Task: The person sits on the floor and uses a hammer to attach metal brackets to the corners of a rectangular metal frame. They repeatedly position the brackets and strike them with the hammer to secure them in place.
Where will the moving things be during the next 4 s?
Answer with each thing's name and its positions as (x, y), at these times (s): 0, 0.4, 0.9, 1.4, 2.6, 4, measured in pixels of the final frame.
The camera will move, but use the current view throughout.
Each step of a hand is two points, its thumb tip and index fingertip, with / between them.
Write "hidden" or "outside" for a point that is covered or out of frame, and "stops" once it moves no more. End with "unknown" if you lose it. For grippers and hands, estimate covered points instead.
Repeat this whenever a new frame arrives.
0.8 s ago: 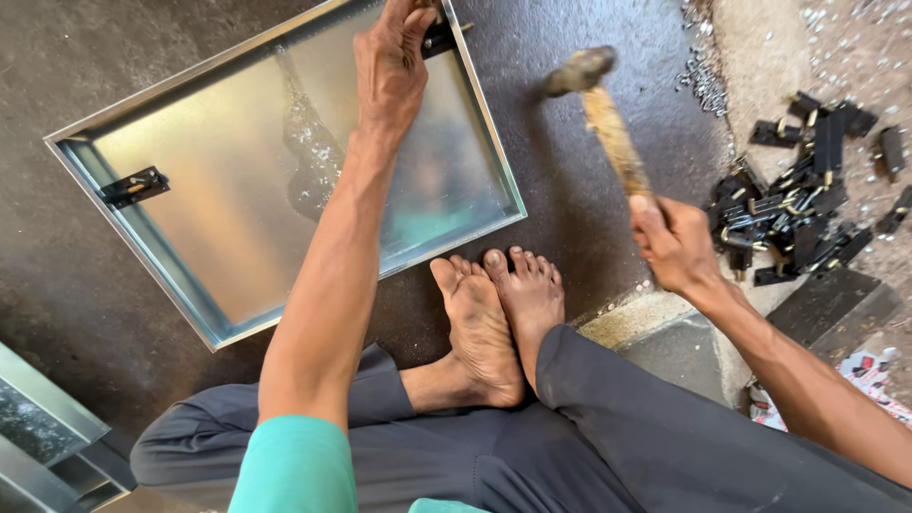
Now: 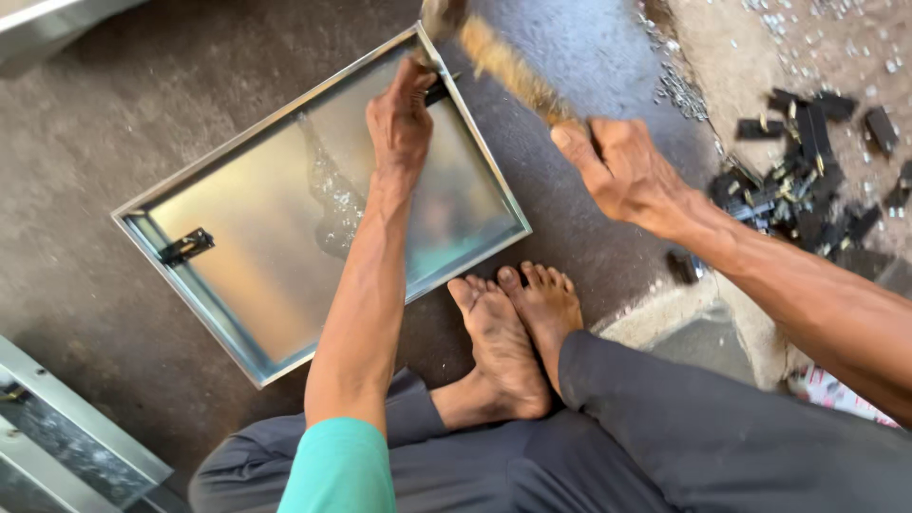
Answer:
wooden-handled hammer: (506, 68) (702, 89) (698, 124) (583, 145) (669, 251) (625, 283)
rectangular sheet-metal frame with black brackets: (322, 204) (322, 204) (322, 204) (322, 204) (322, 204) (348, 279)
thin metal punch: (422, 61) (510, 164) (675, 233) stops
thick cylindrical steel punch: hidden hidden (581, 170) (424, 57) (561, 180) (418, 325)
left hand: (414, 78)/(417, 64) (604, 205)/(608, 196) (585, 194)/(577, 159) (425, 76)/(418, 48) (443, 105)/(424, 80) (452, 315)/(435, 321)
right hand: (560, 136)/(594, 166) (711, 147)/(709, 189) (715, 202)/(713, 239) (628, 216)/(630, 240) (701, 289)/(728, 293) (585, 202)/(591, 166)

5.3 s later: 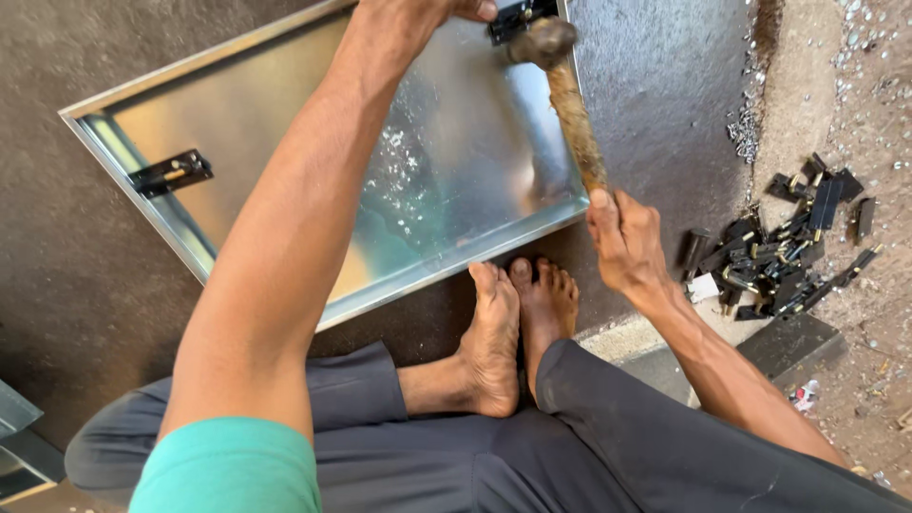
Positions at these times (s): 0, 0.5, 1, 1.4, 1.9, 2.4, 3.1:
wooden-handled hammer: (570, 111) (608, 104) (688, 115) (894, 159) (613, 108) (585, 117) (843, 88)
rectangular sheet-metal frame with black brackets: hidden hidden (348, 136) (366, 134) (370, 139) (377, 140) (381, 134)
right hand: (601, 197)/(597, 227) (629, 205)/(617, 225) (661, 229)/(632, 226) (729, 226)/(682, 203) (626, 206)/(619, 232) (618, 200)/(612, 224) (741, 202)/(692, 203)

